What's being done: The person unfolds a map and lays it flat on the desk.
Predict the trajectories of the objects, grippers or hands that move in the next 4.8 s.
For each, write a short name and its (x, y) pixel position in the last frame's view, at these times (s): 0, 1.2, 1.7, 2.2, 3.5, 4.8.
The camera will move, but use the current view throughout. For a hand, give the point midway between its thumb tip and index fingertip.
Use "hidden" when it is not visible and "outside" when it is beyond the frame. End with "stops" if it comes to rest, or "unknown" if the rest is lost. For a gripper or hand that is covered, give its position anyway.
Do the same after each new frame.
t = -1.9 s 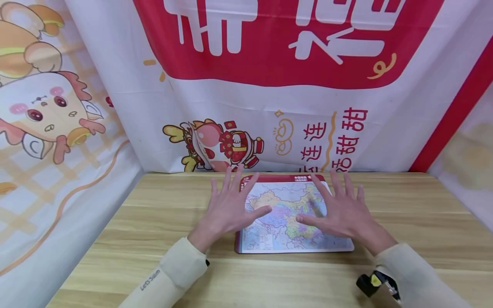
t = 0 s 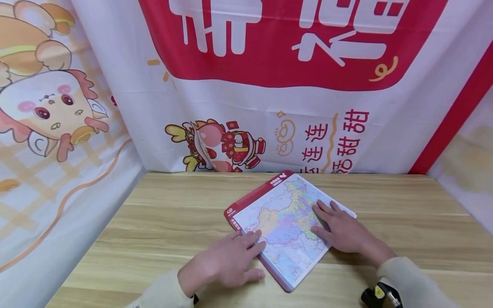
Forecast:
folding map board with red border: (288, 228) (290, 228) (286, 226) (286, 226) (285, 223) (293, 215)
left hand: (264, 259) (260, 233) (259, 254) (256, 246) (243, 224) (240, 224)
right hand: (307, 217) (311, 230) (310, 216) (315, 212) (318, 206) (332, 194)

